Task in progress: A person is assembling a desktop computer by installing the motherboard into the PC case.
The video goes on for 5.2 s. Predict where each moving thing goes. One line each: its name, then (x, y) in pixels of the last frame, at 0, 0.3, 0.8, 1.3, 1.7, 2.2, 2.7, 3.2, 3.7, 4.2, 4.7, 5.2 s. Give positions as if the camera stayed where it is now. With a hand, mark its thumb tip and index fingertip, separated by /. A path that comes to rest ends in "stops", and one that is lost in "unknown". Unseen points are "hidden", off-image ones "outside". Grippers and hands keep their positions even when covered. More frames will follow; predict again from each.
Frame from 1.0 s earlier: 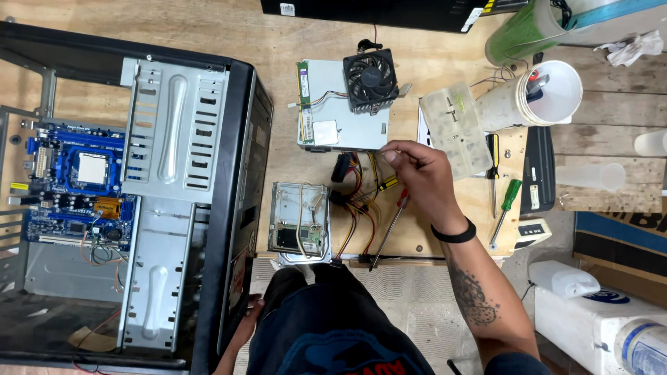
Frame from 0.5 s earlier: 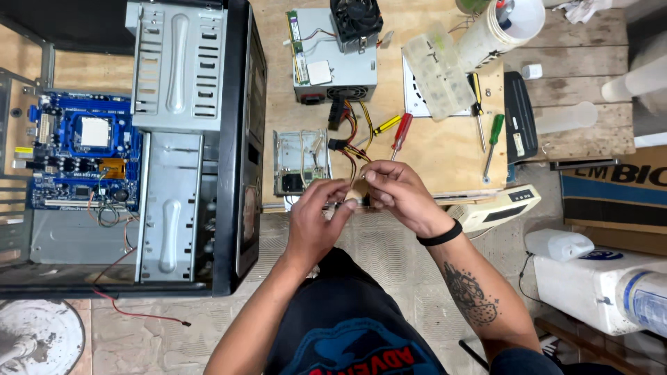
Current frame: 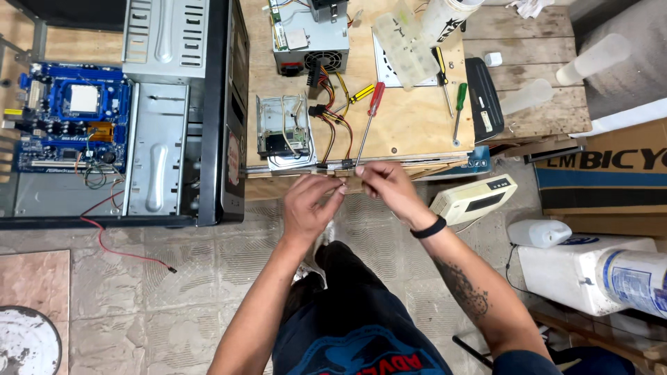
red-handled screwdriver: (369, 121) (369, 121) (386, 135) (399, 170) (387, 185) (361, 194) (329, 201) (281, 206) (213, 203) (153, 133) (124, 63) (23, 77)
small metal screw: (343, 181) (335, 179) (341, 175) (340, 181) (329, 197) (303, 209) (271, 218) (216, 227) (140, 226) (27, 175) outside hidden
left hand: (344, 189)/(343, 185) (336, 185)/(331, 178) (347, 175)/(337, 170) (344, 182)/(333, 176) (336, 197)/(323, 191) (308, 213)/(299, 204) (276, 219)/(269, 209) (224, 232)/(215, 219) (163, 226)/(154, 211) (27, 178)/(41, 157) outside outside
right hand: (359, 170)/(354, 172) (386, 120)/(372, 116) (399, 135)/(394, 125) (424, 170)/(414, 163) (414, 182)/(404, 175) (387, 190)/(383, 180) (355, 195)/(354, 189) (306, 201)/(307, 195) (247, 193)/(243, 186) (190, 113)/(179, 108) (156, 53)/(153, 49) (65, 77)/(51, 74)

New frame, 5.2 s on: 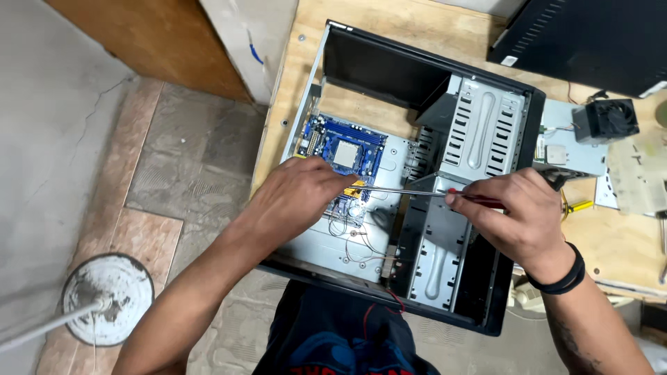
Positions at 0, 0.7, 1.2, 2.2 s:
red-handled screwdriver: (431, 194) (368, 196) (339, 178) (335, 167)
left hand: (325, 188)/(356, 177) (271, 175)/(279, 171) (278, 196)/(285, 190) (307, 238)/(322, 214)
right hand: (451, 196)/(455, 198) (396, 216)/(385, 197) (361, 192)/(353, 177) (355, 177)/(351, 166)

